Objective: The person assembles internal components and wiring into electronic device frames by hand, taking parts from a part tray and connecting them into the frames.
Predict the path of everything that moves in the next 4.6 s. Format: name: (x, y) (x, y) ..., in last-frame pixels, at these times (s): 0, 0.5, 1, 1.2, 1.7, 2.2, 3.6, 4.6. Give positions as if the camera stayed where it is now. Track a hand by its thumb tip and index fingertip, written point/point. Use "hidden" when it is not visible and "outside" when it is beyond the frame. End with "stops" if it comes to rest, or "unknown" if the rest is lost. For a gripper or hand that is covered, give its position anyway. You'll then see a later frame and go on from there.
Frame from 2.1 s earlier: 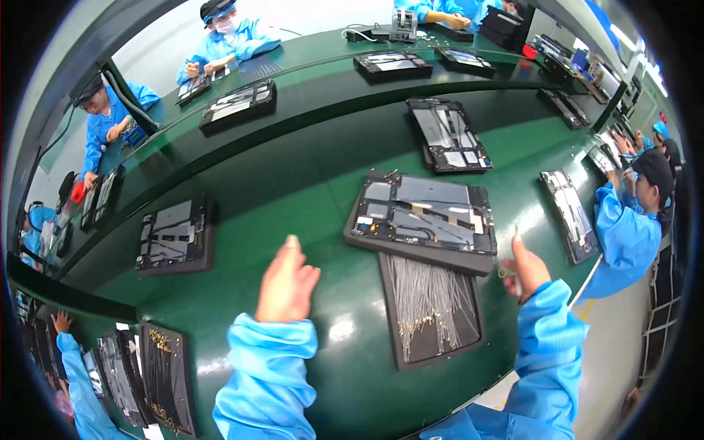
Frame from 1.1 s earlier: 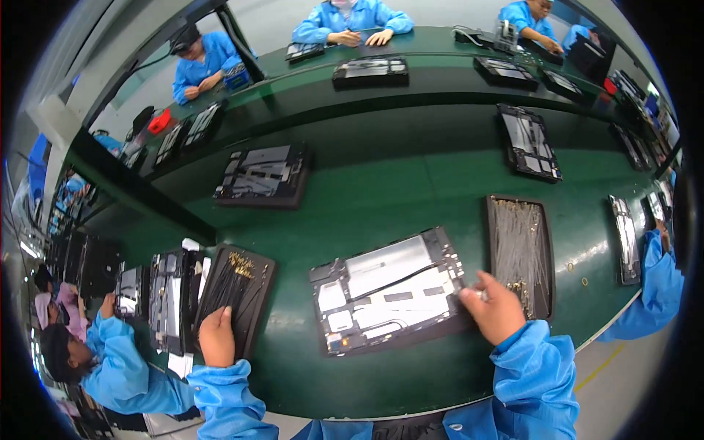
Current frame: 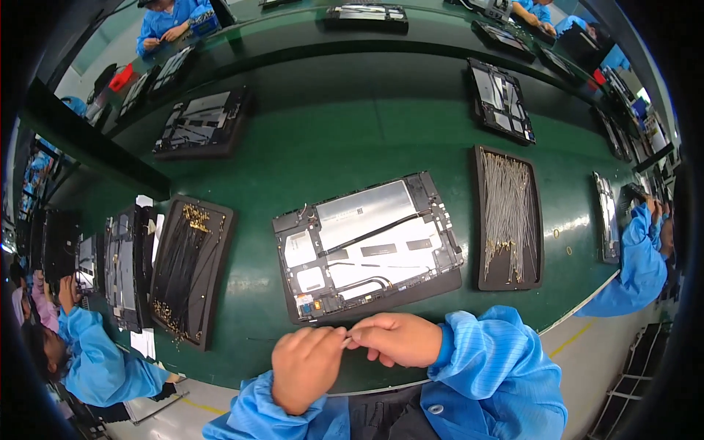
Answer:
small white pressing tool: (352, 338) (390, 298) (371, 292) (371, 292) (368, 297) (366, 302) hidden (458, 311)
thin black cable: (343, 341) (269, 326) (266, 324) (267, 324) (288, 330) hidden hidden hidden
thin gray cable: hidden hidden hidden hidden hidden hidden (494, 241) (408, 313)
left hand: (337, 342)/(338, 331) (345, 321)/(345, 310) (343, 322)/(344, 310) (343, 322)/(345, 310) (331, 334)/(330, 331) (288, 331)/(293, 326) (307, 328)/(321, 328) (389, 333)/(396, 322)
right hand: (357, 329)/(346, 335) (392, 270)/(382, 262) (383, 279)/(379, 268) (381, 280)/(377, 270) (347, 280)/(352, 279) (369, 258)/(364, 260) (488, 262)/(490, 259) (448, 297)/(444, 271)

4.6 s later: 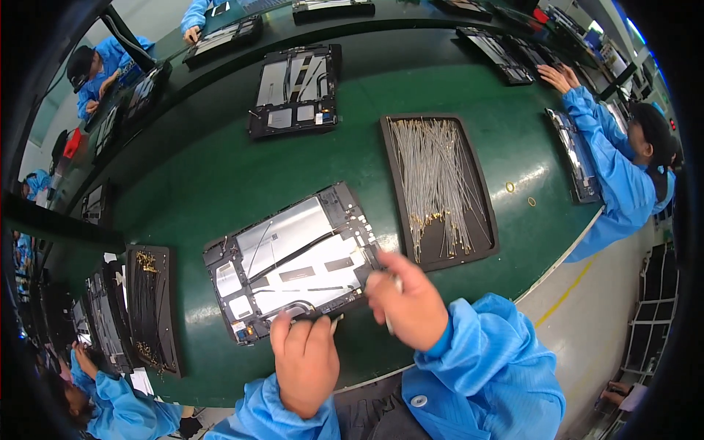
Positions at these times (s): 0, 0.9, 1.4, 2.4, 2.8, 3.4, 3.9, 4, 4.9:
tablet frame on foam pad: (293, 262) (293, 262) (289, 254) (91, 184) stops
tablet frame on foam pad: (295, 91) (295, 91) (295, 91) (295, 91) (219, 114) (233, 208) (293, 245) stops
small white pressing tool: (393, 302) (357, 291) (297, 267) (217, 229) (263, 168) (284, 315) (309, 376) (302, 369) (285, 328)
left hand: (326, 335)/(325, 324) (330, 316)/(331, 306) (287, 314)/(279, 297) (232, 295)/(230, 289) (229, 297)/(227, 291) (199, 283)/(212, 270) (210, 294)/(209, 285) (172, 287)/(160, 282) (212, 344)/(203, 344)
right hand: (373, 290)/(370, 261) (365, 278)/(363, 262) (344, 264)/(346, 249) (180, 177)/(211, 174) (262, 122)/(254, 141) (256, 263)/(257, 283) (297, 395)/(293, 383) (293, 388)/(288, 373) (256, 343)/(257, 323)

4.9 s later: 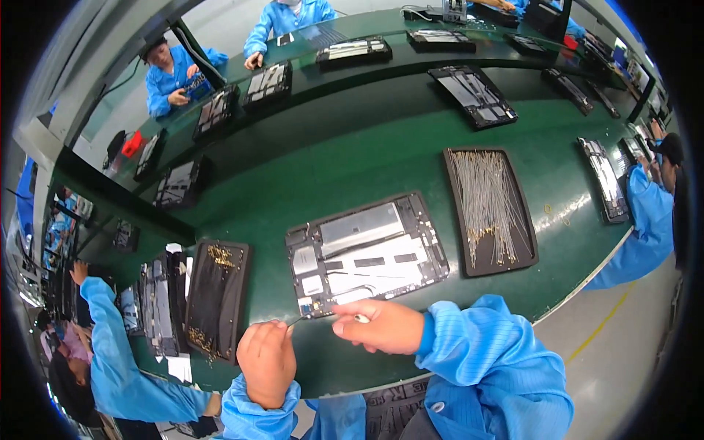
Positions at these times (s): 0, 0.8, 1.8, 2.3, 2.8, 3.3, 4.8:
small white pressing tool: (361, 319) (381, 311) (366, 295) (359, 287) (359, 288) (340, 278) (535, 254)
thin black cable: (297, 320) (286, 346) (284, 348) (302, 340) (319, 332) (335, 324) hidden
left hand: (286, 331)/(281, 327) (342, 321)/(339, 314) (342, 328)/(340, 317) (294, 318)/(304, 317) (330, 344)/(334, 339) (346, 344)/(350, 340) (333, 334)/(336, 334)
right hand: (336, 327)/(332, 316) (367, 282)/(361, 286) (325, 308)/(336, 306) (358, 253)/(355, 257) (359, 252)/(355, 256) (331, 282)/(328, 272) (530, 246)/(529, 240)

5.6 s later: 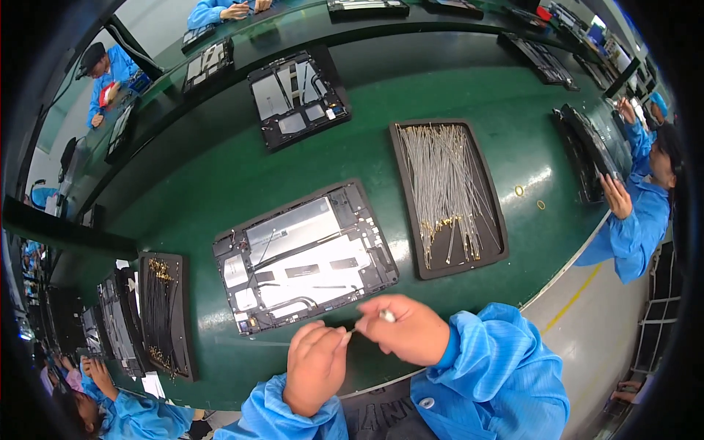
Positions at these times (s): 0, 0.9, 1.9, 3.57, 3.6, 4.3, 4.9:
tablet frame on foam pad: (304, 258) (304, 258) (304, 258) (283, 269) (277, 266) (294, 81) (294, 81)
tablet frame on foam pad: (297, 99) (297, 99) (297, 99) (297, 99) (297, 99) (297, 99) (196, 124)
small white pressing tool: (386, 316) (383, 291) (375, 288) (412, 316) (404, 313) (366, 208) (358, 304)
thin gray cable: (277, 343) (259, 326) (268, 347) hidden hidden hidden hidden
left hand: (344, 339)/(340, 330) (338, 319)/(334, 310) (336, 313)/(336, 305) (208, 293)/(224, 290) (206, 291)/(221, 287) (187, 228)/(200, 223) (177, 176)/(189, 178)
right hand: (365, 320)/(360, 311) (361, 298)/(360, 287) (382, 263)/(379, 242) (361, 276)/(375, 289) (359, 267)/(369, 281) (365, 158)/(366, 163) (345, 307)/(338, 293)

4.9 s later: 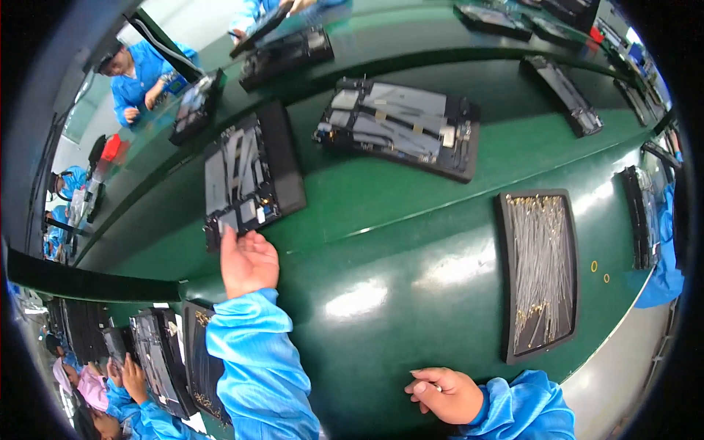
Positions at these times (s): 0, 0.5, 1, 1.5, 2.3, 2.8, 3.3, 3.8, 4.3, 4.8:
tablet frame on foam pad: (249, 176) (215, 234) (405, 363) stops
small white pressing tool: (433, 387) (424, 392) outside (385, 439) (407, 432) hidden hidden hidden hidden hidden
thin black cable: hidden hidden hidden hidden (347, 439) (377, 434) outside (314, 439) (314, 439) (306, 437)
left hand: (224, 226)/(239, 226) (188, 310)/(197, 298) (237, 369)/(232, 360) (216, 374)/(212, 368) outside (367, 438)/(365, 437) (386, 433)/(388, 431) (378, 416)/(377, 411) (379, 416)/(378, 412) (371, 417)/(368, 410)
right hand: (420, 390)/(413, 374) (406, 399)/(402, 376) outside outside/(361, 435) outside/(381, 434) (404, 438)/(397, 432) (398, 432)/(394, 432) (409, 408)/(408, 388) (402, 408)/(401, 397) (372, 422)/(376, 414)

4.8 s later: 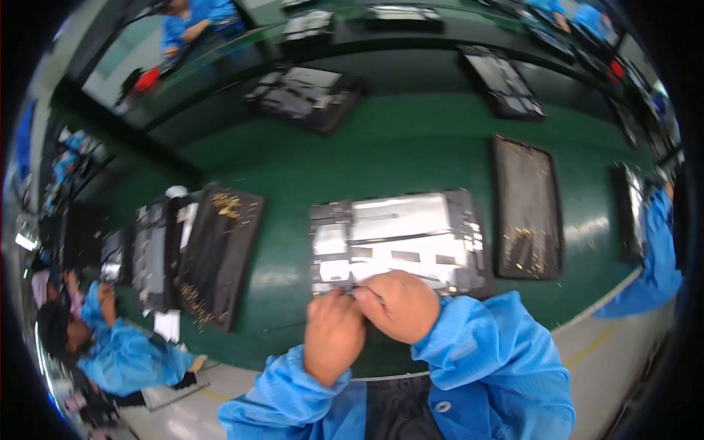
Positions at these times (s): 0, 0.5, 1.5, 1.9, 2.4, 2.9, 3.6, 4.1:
small white pressing tool: hidden (386, 284) (384, 289) (384, 293) (352, 275) hidden hidden (465, 339)
thin black cable: (288, 327) (282, 321) (351, 315) (356, 324) (347, 304) hidden hidden hidden
thin gray cable: hidden hidden hidden hidden hidden hidden (554, 213) (380, 319)
left hand: (360, 314)/(359, 303) (352, 314)/(350, 303) (351, 330)/(359, 340) (356, 338)/(362, 352) (351, 318)/(360, 338) (335, 313)/(351, 334) unknown
right hand: (366, 291)/(370, 291) (382, 264)/(383, 262) (387, 266)/(384, 255) (386, 270)/(383, 259) (347, 284)/(345, 263) (504, 215)/(498, 215) (557, 238)/(557, 227) (449, 345)/(440, 324)

